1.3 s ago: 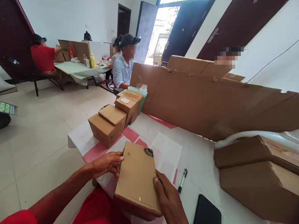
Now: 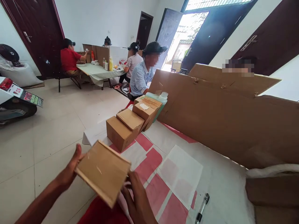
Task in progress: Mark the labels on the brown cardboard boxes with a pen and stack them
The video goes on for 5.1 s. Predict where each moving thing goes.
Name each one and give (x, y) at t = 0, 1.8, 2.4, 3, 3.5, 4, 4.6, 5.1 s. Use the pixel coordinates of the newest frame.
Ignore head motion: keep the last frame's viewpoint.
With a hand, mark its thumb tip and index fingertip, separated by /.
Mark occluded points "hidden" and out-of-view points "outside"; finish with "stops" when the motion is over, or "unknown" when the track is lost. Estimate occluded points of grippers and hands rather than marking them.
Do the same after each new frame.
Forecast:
plain brown taped cardboard box: (103, 172) hidden (112, 141) stops
small brown box with black corner mark: (278, 216) outside (195, 173) (187, 165) (202, 183) (216, 208) (210, 204) (206, 198)
black and clear pen: (202, 208) (202, 208) (202, 208) (202, 208) (202, 208) (202, 208) (202, 208) (258, 223)
left hand: (81, 146)/(101, 157) outside (163, 162)/(162, 153) (166, 174)/(165, 153) (175, 185)/(172, 153) (191, 182)/(190, 164) (186, 178)/(176, 152) (189, 186)/(180, 156)
right hand: (125, 184)/(124, 166) outside (196, 197)/(189, 184) (206, 199)/(187, 179) (206, 207)/(202, 187) (212, 215)/(207, 206) (225, 196)/(209, 182) (241, 212)/(237, 221)

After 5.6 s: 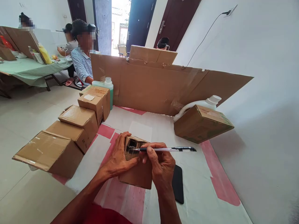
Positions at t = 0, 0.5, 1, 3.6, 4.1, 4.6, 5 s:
small brown box with black corner mark: (137, 164) (140, 164) (140, 163) hidden hidden (138, 158) (134, 147)
black and clear pen: (166, 149) (180, 147) (157, 152) (161, 156) stops
black smartphone: (178, 185) (178, 185) (178, 185) (138, 172) (143, 174) (187, 173) (182, 189)
right hand: (149, 146)/(146, 149) (168, 141)/(165, 142) (155, 158)/(154, 160) (147, 163)/(130, 159) (152, 164)/(131, 160) (201, 172)/(170, 162) (188, 183)/(182, 186)

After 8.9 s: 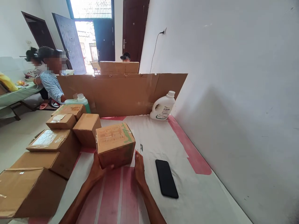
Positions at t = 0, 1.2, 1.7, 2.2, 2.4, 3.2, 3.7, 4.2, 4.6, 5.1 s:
brown cardboard box with green print: (115, 145) (121, 153) (116, 168) (105, 184) (115, 178) (130, 166) (118, 166) (100, 165) (98, 170) (102, 170)
black and clear pen: (142, 150) (142, 150) (142, 150) (142, 150) (142, 150) (142, 150) (145, 146) hidden (32, 135) (134, 139)
left hand: (113, 164)/(101, 147) (115, 183)/(114, 158) (113, 158)/(105, 138) (119, 158)/(117, 142) (118, 162)/(117, 145) (115, 162)/(111, 146) (116, 168)/(111, 145) (118, 167)/(111, 145) (118, 169)/(111, 145) (116, 171)/(110, 147)
right hand: (139, 155)/(136, 150) (148, 161)/(140, 155) (142, 166)/(142, 164) unknown

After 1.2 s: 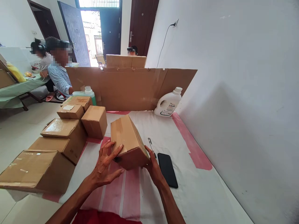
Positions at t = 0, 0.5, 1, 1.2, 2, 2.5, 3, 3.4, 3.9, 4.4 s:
brown cardboard box with green print: (129, 142) (132, 153) (131, 165) (132, 166) (131, 165) (129, 164) (126, 159) (126, 164) (129, 164) (130, 167)
black and clear pen: (152, 147) (152, 147) (152, 147) (152, 147) (152, 147) (152, 142) (128, 139) (134, 142) (175, 133) (147, 145)
left hand: (121, 171)/(121, 148) (121, 147)/(113, 129) (127, 147)/(125, 133) (126, 150)/(125, 136) (123, 150)/(119, 136) (124, 156)/(118, 136) (126, 155)/(119, 136) (125, 157)/(119, 136) (124, 158)/(118, 137) (124, 156)/(118, 137)
right hand: (152, 153)/(144, 148) (147, 156)/(147, 156) unknown

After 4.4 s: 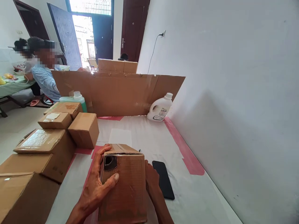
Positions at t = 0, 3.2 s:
brown cardboard box with green print: (123, 185) (122, 171)
black and clear pen: (141, 152) (144, 162)
black smartphone: (164, 180) (171, 170)
left hand: (116, 172)/(109, 149) (114, 150)/(110, 139)
right hand: (143, 167)/(145, 168) (179, 157)/(159, 157)

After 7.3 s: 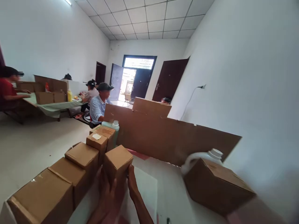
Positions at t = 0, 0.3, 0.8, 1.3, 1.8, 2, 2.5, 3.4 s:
small brown box with black corner mark: (118, 164) (132, 201) (129, 203) (131, 223) outside outside outside outside
left hand: (116, 185)/(112, 171) outside/(121, 199) (111, 208)/(113, 184) (119, 186)/(124, 179) outside/(153, 211) outside/(140, 207) (140, 217)/(139, 198) outside/(141, 203)
right hand: (130, 162)/(121, 162) (148, 202)/(141, 203) outside/(145, 216) outside outside outside/(163, 216) unknown

